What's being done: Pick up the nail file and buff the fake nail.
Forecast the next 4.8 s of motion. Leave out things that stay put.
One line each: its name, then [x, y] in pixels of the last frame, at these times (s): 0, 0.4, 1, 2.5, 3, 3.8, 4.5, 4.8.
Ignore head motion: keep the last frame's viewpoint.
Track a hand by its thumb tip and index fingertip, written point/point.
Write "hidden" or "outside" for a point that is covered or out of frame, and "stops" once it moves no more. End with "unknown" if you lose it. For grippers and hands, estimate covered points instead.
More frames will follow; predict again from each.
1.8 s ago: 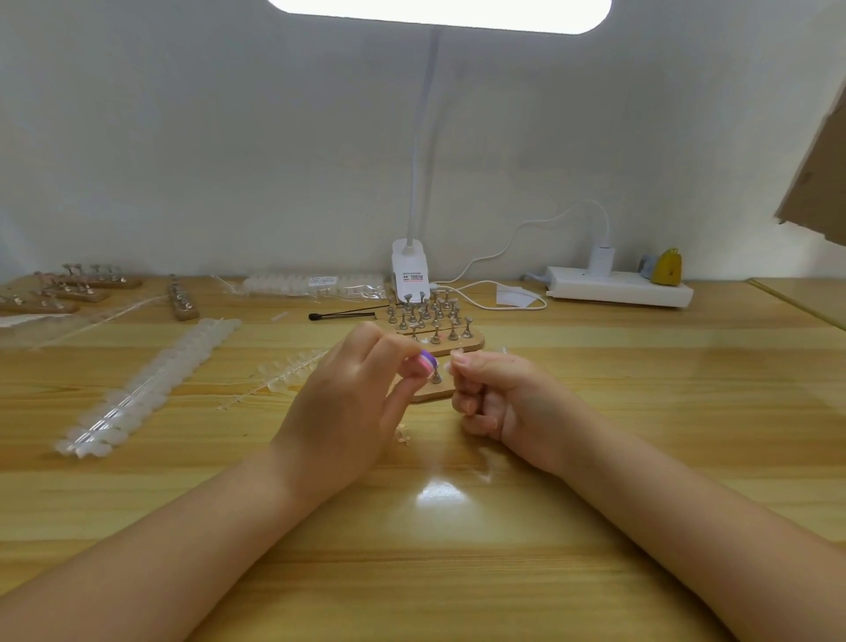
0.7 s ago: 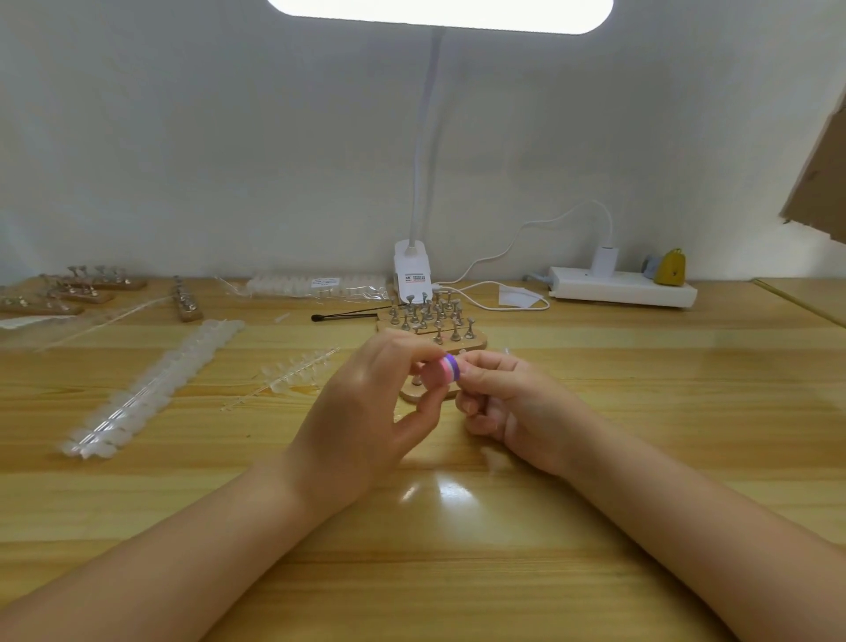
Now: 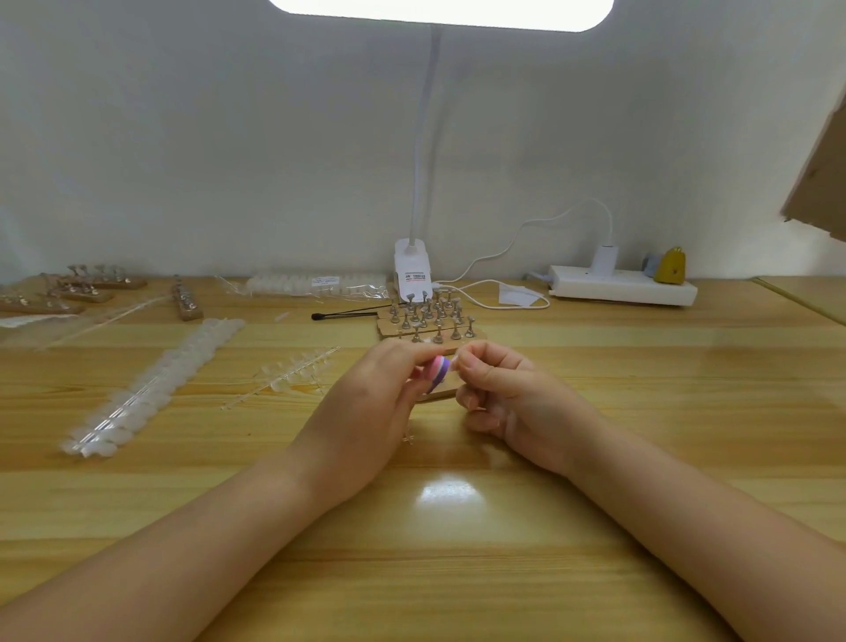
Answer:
round pink and purple nail buffer: [436, 372] [431, 360] [434, 350] [440, 369] [465, 384] [437, 367] [431, 358] [436, 366]
left hand: [434, 371]/[447, 347] [421, 362]/[438, 329] [435, 358]/[436, 329] [419, 370]/[434, 362] [441, 388]/[460, 383] [417, 369]/[429, 358] [409, 364]/[423, 347] [423, 366]/[431, 353]

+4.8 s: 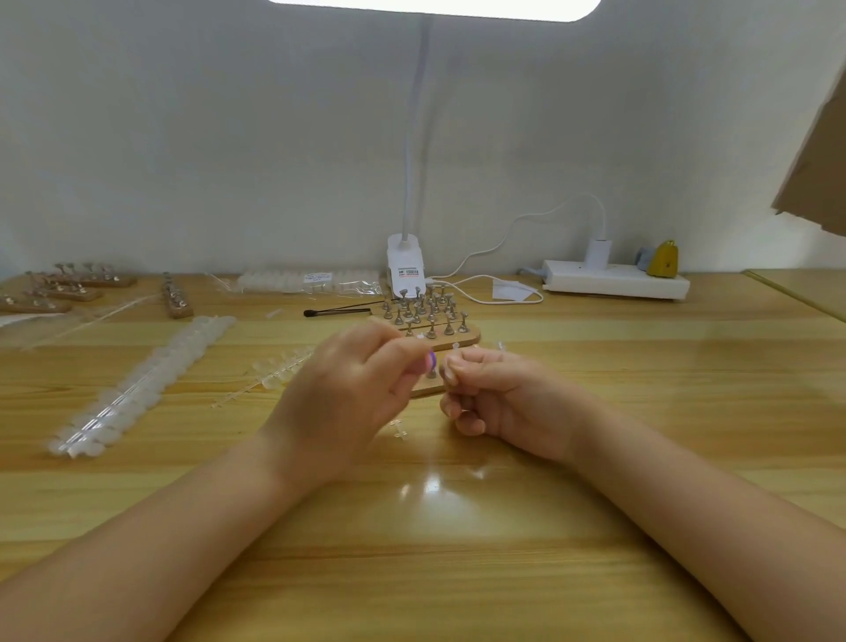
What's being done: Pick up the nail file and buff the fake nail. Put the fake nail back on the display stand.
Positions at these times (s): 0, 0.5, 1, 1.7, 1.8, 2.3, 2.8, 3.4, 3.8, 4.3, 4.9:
round pink and purple nail buffer: [428, 361] [388, 341] [382, 359] [372, 383] hidden hidden hidden hidden hidden hidden hidden
translucent fake nail: [449, 373] [448, 366] [435, 364] [403, 370] [404, 371] [408, 374] [417, 370] [421, 373] [424, 375] [425, 365] [444, 352]
small metal nail holder peg: hidden hidden [455, 357] [455, 357] [455, 357] [452, 363] [436, 367] [429, 375] [431, 378] [431, 373] [446, 362]
left hand: [415, 361]/[423, 348] [380, 347]/[383, 340] [442, 391]/[439, 364] [420, 377]/[403, 366] [424, 379]/[407, 370] [425, 376]/[405, 370] [439, 382]/[417, 367] [438, 390]/[417, 368] [444, 392]/[429, 372] [446, 380]/[430, 333] [427, 375]/[430, 376]
right hand: [444, 367]/[447, 379] [434, 355]/[444, 379] [434, 364]/[422, 385] [470, 362]/[473, 374] [466, 361]/[467, 376] [451, 351]/[454, 365] [441, 371]/[434, 367] [433, 379]/[421, 375] [440, 377]/[425, 375] [433, 375]/[430, 373] [438, 386]/[436, 383]

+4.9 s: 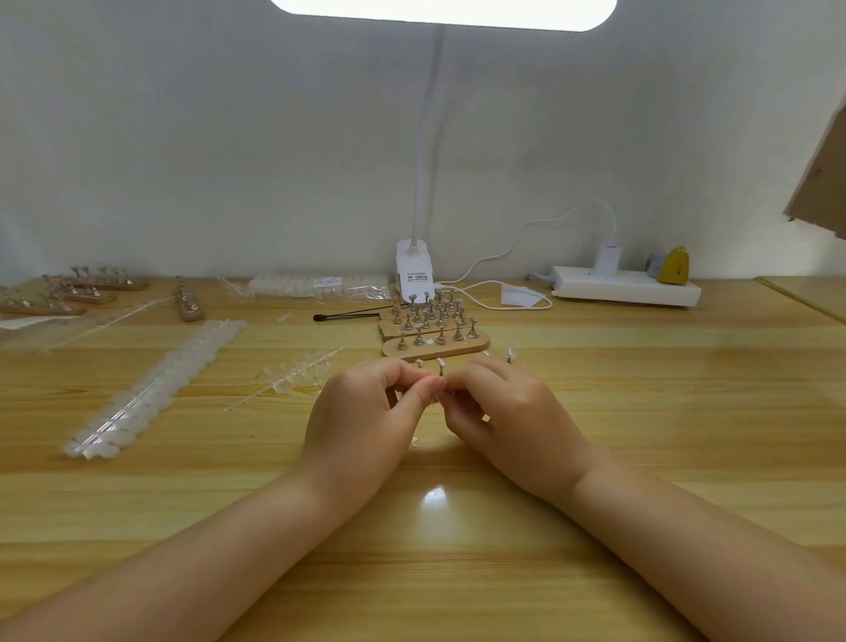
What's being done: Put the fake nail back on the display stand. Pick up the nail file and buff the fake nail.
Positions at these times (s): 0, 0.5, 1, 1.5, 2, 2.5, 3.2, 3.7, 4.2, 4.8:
round pink and purple nail buffer: hidden hidden hidden hidden hidden hidden hidden hidden [363, 378] [440, 351]
translucent fake nail: hidden hidden hidden hidden hidden [440, 385] [420, 367] [431, 380] [444, 363] [449, 366]
short clear plastic nail sprue: [409, 438] [409, 438] [417, 415] [424, 392] [431, 369] [445, 372] [421, 427] [438, 438] stops
left hand: [437, 381]/[441, 383] [413, 355]/[432, 365] [428, 412]/[425, 372] [396, 398]/[409, 358] [438, 394]/[431, 339] [441, 384]/[432, 394] [418, 365]/[415, 365] [432, 375]/[424, 353] [376, 362]/[374, 355] [438, 359]/[440, 334]
right hand: [448, 392]/[446, 389] [469, 357]/[463, 364] [473, 369]/[477, 388] [438, 394]/[444, 409] [434, 379]/[434, 392] [434, 387]/[451, 417] [416, 418]/[422, 409] [434, 381]/[434, 389] [444, 365]/[444, 373] [452, 366]/[449, 373]

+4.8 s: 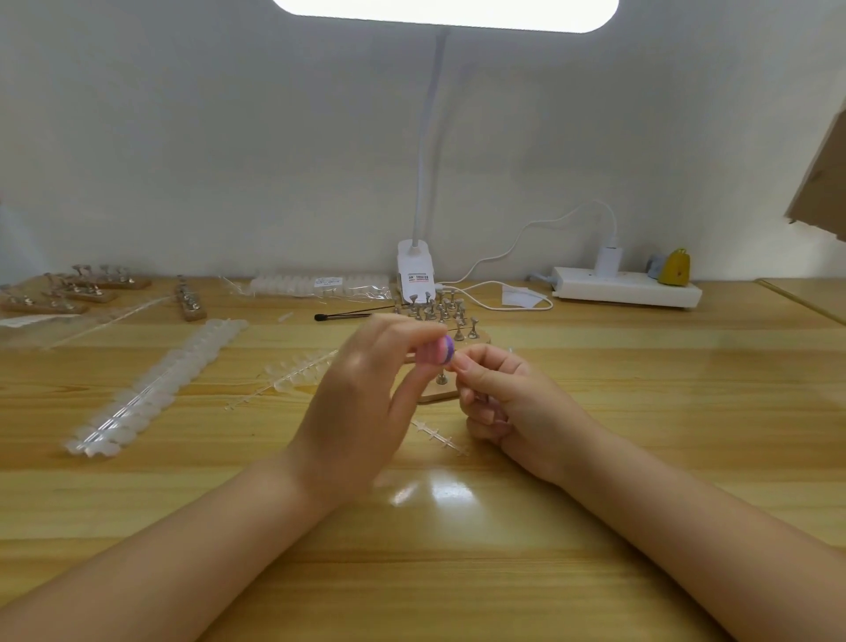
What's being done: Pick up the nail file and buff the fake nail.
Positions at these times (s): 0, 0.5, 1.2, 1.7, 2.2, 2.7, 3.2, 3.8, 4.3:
round pink and purple nail buffer: [440, 351] [433, 368] [449, 355] [456, 374] [471, 389] [452, 370] [446, 370] [437, 359] [476, 385]
translucent fake nail: [449, 365] [449, 360] hidden hidden hidden hidden hidden [462, 379] hidden
left hand: [439, 359]/[441, 333] [421, 371]/[440, 340] [440, 365]/[442, 337] [447, 377]/[452, 357] [443, 379]/[466, 364] [432, 381]/[467, 364] [432, 373]/[459, 360] [415, 372]/[455, 352] [456, 390]/[486, 374]
right hand: [452, 366]/[450, 372] [457, 362]/[456, 367] [455, 364]/[452, 371] [453, 372]/[461, 380] [447, 374]/[459, 385] [451, 373]/[458, 386] [457, 359]/[467, 372] [453, 371]/[462, 379] [445, 373]/[455, 387]

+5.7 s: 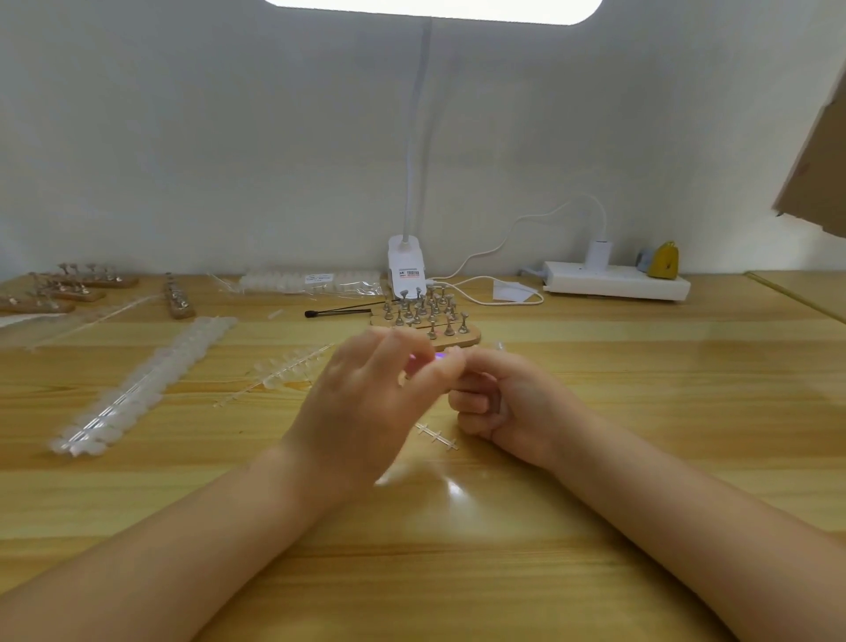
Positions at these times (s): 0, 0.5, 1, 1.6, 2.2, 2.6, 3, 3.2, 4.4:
round pink and purple nail buffer: [439, 357] [447, 363] [435, 356] [449, 367] [458, 374] [431, 357] [437, 356] [434, 353] [462, 388]
left hand: [417, 371]/[452, 350] [422, 370]/[464, 353] [418, 372]/[453, 351] [429, 370]/[464, 361] [436, 379]/[474, 367] [416, 365]/[450, 349] [418, 363]/[458, 345] [410, 363]/[444, 341] [437, 382]/[475, 379]
right hand: [444, 361]/[451, 370] [437, 365]/[441, 369] [435, 361]/[443, 372] [432, 365]/[440, 379] [442, 375]/[447, 386] [441, 368]/[451, 382] [436, 366]/[441, 374] [443, 360]/[449, 374] [434, 369]/[441, 389]

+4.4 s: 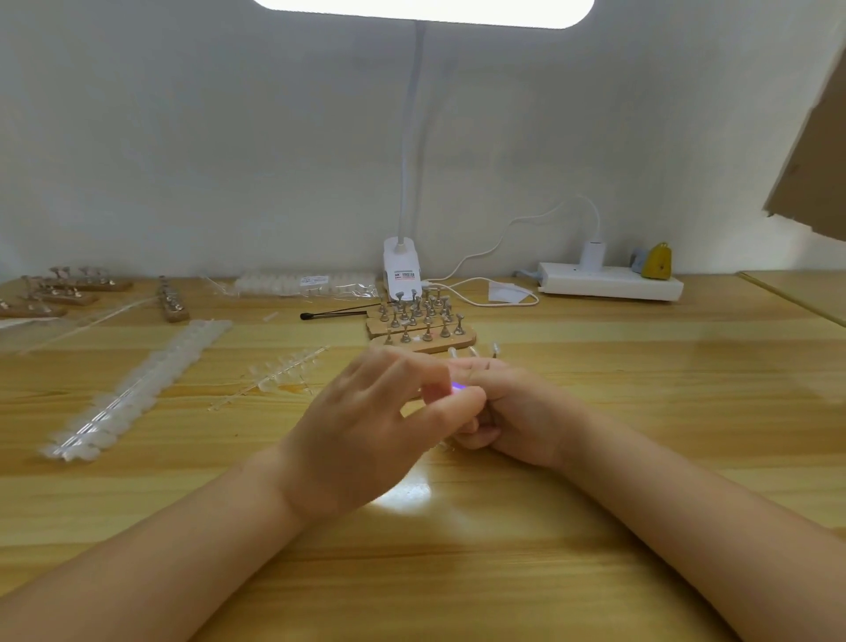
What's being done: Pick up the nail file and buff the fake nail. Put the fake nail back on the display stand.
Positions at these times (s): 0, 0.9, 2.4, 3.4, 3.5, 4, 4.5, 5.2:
round pink and purple nail buffer: [457, 389] [443, 373] [428, 366] [435, 375] [457, 383] [421, 360] [383, 344] hidden
translucent fake nail: hidden hidden [444, 372] [446, 378] [446, 379] [446, 386] [442, 369] [422, 369]
left hand: [433, 384]/[470, 381] [430, 370]/[462, 363] [414, 366]/[437, 342] [416, 369]/[438, 352] [439, 385]/[468, 375] [406, 376]/[438, 358] [367, 348]/[370, 342] [436, 384]/[445, 364]
right hand: [429, 370]/[436, 391] [431, 367]/[444, 379] [437, 359]/[446, 377] [432, 360]/[442, 380] [429, 362]/[440, 386] [428, 364]/[447, 390] [436, 349]/[453, 381] [419, 360]/[415, 393]

